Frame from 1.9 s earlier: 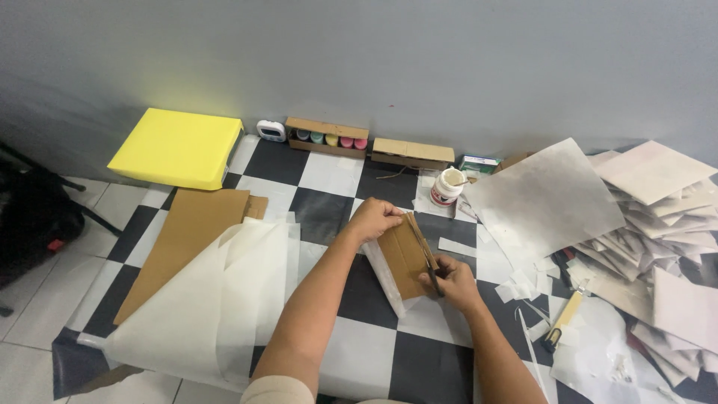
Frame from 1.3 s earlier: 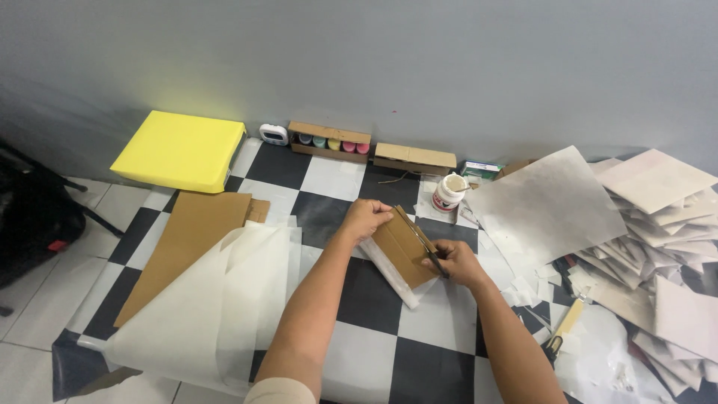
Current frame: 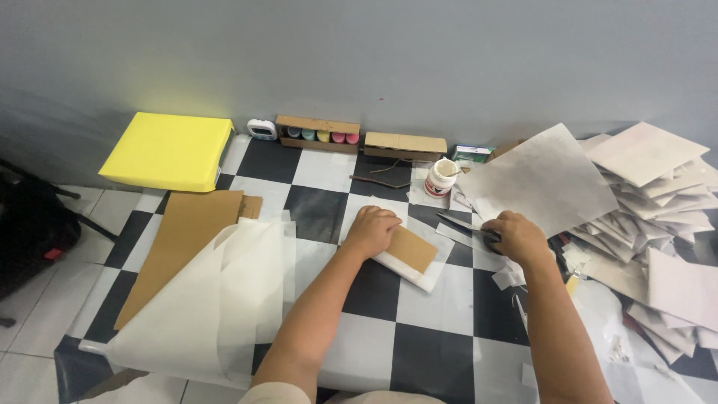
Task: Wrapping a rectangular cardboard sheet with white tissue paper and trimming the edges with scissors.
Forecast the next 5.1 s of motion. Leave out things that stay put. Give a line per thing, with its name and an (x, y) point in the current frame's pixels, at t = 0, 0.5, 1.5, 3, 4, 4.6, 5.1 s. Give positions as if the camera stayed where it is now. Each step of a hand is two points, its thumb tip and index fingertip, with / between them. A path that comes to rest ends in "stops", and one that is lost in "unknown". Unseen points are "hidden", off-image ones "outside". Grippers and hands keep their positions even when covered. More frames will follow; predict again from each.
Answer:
small white tissue wrapping sheet: (406, 268) (416, 270) (405, 271) (406, 274) (417, 253) (416, 241) (398, 242)
left hand: (393, 225)/(400, 223) (400, 236)/(414, 233) (393, 238)/(396, 218) (394, 263)/(377, 241) (417, 273)/(411, 228) (398, 237)/(398, 219) (391, 232)/(389, 207)
right hand: (497, 246)/(487, 229) (432, 239)/(419, 234) (415, 262)/(414, 237) (426, 262)/(426, 243) (426, 255)/(425, 243) (439, 217)/(441, 214) (403, 247)/(401, 245)

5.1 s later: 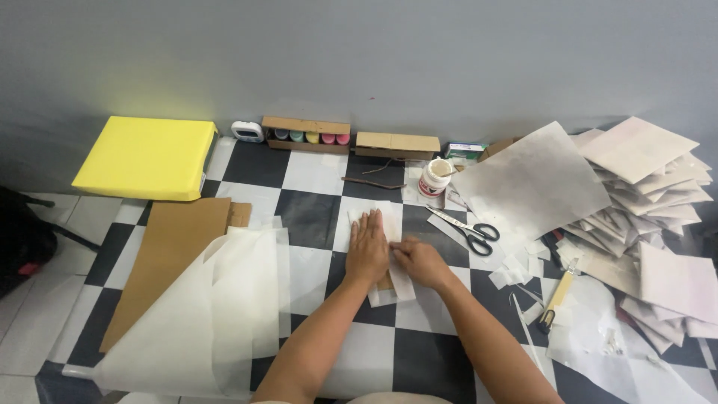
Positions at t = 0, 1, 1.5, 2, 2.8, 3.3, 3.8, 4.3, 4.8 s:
small brown cardboard rectangle: (384, 256) (381, 254) (381, 256) (401, 263) (404, 263) (408, 260) (408, 251) stops
left hand: (382, 237)/(379, 212) (382, 235)/(380, 223) (382, 238)/(380, 226) (376, 242)/(375, 249) (380, 259)/(376, 254) (389, 269)/(384, 268) (399, 268)/(388, 235) (400, 267)/(389, 229) (404, 268)/(391, 235)
right hand: (395, 252)/(392, 250) (389, 231)/(381, 214) (405, 300)/(396, 275) (434, 266)/(426, 253) (425, 273)/(430, 270) (427, 245)/(416, 232) (420, 233)/(407, 223) (394, 265)/(402, 261) (444, 196)/(452, 174)

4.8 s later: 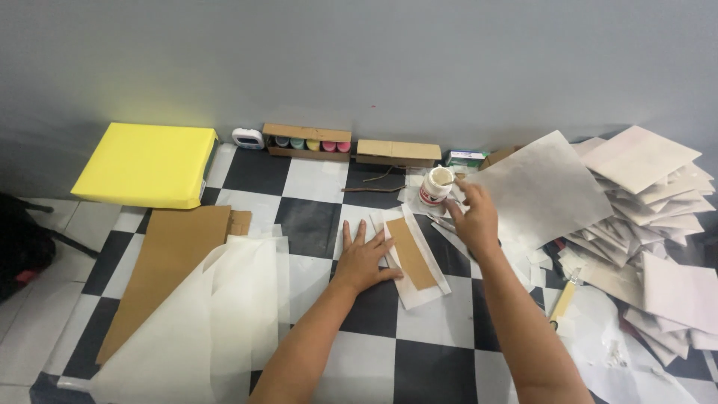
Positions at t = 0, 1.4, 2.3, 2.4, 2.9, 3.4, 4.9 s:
white glue jar with red label: (436, 186) (421, 189) (436, 179) stops
flat glue spreader stick: (453, 181) (448, 177) (460, 166) (469, 166) (416, 224) (410, 226) (406, 231)
right hand: (447, 202)/(455, 180) (455, 172)/(451, 173) (482, 158)/(480, 163) (499, 159)/(493, 160) (442, 218)/(436, 219) (430, 219)/(425, 220) (425, 236)/(419, 231)

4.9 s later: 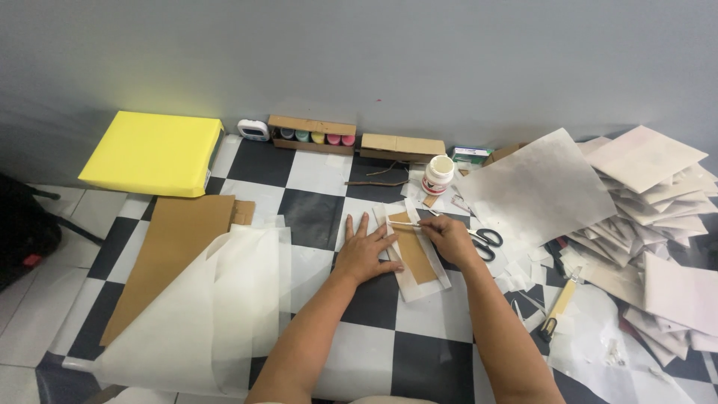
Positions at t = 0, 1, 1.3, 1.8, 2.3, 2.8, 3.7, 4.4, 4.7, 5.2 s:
flat glue spreader stick: (407, 224) (415, 244) (416, 248) (422, 247) (421, 238) (422, 247) (431, 267) (423, 250) (421, 256) (417, 268)
left hand: (405, 268)/(396, 237) (407, 269)/(385, 216) (408, 269)/(389, 224) (408, 270)/(397, 235) (407, 268)/(399, 235) (403, 269)/(397, 235) stops
right hand: (426, 230)/(420, 225) (434, 251)/(429, 243) (437, 258)/(431, 250) (441, 256)/(435, 246) (440, 243)/(436, 237) (440, 250)/(433, 246) (452, 274)/(445, 264) (442, 265)/(436, 253) (441, 279)/(432, 263) (433, 291)/(425, 284)

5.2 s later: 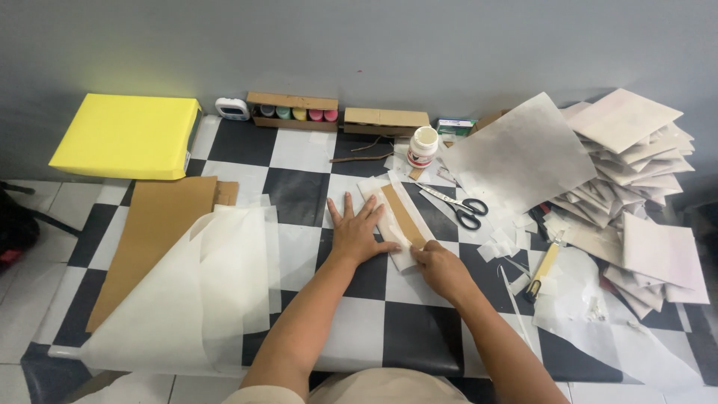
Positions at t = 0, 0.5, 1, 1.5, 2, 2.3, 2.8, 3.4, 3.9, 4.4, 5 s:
flat glue spreader stick: (404, 241) (408, 243) (399, 230) (395, 215) (390, 207) (388, 204) (414, 258) (411, 253) (386, 201) stops
right hand: (420, 263)/(413, 257) (429, 263)/(418, 256) (418, 251)/(409, 248) (410, 234)/(405, 227) (406, 223)/(398, 215) (402, 218)/(395, 213) (437, 275)/(423, 266) (433, 271)/(416, 260) (405, 218)/(394, 208) (402, 221)/(394, 210) (401, 222)/(393, 216)

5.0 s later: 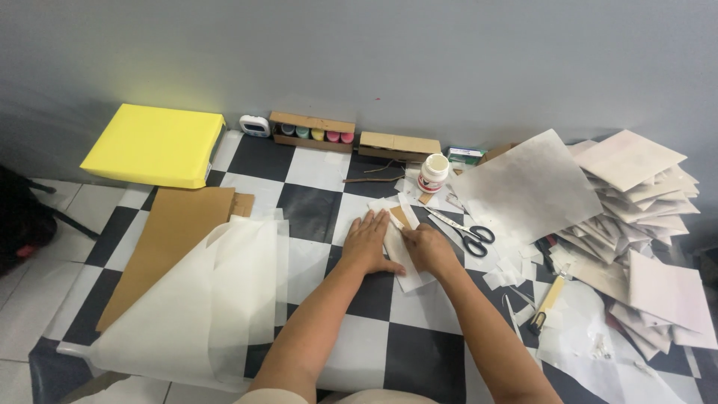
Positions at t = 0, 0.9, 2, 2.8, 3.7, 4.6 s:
flat glue spreader stick: (397, 223) (400, 228) (398, 227) (430, 282) (417, 230) (416, 225)
left hand: (408, 272)/(387, 214) (409, 270)/(389, 216) (408, 274)/(386, 214) (405, 273)/(385, 210) (407, 278)/(386, 213) (411, 273)/(404, 249)
right hand: (411, 239)/(404, 233) (420, 250)/(408, 241) (410, 242)/(406, 242) (461, 291)/(444, 282) (426, 244)/(431, 222) (426, 240)/(431, 221)

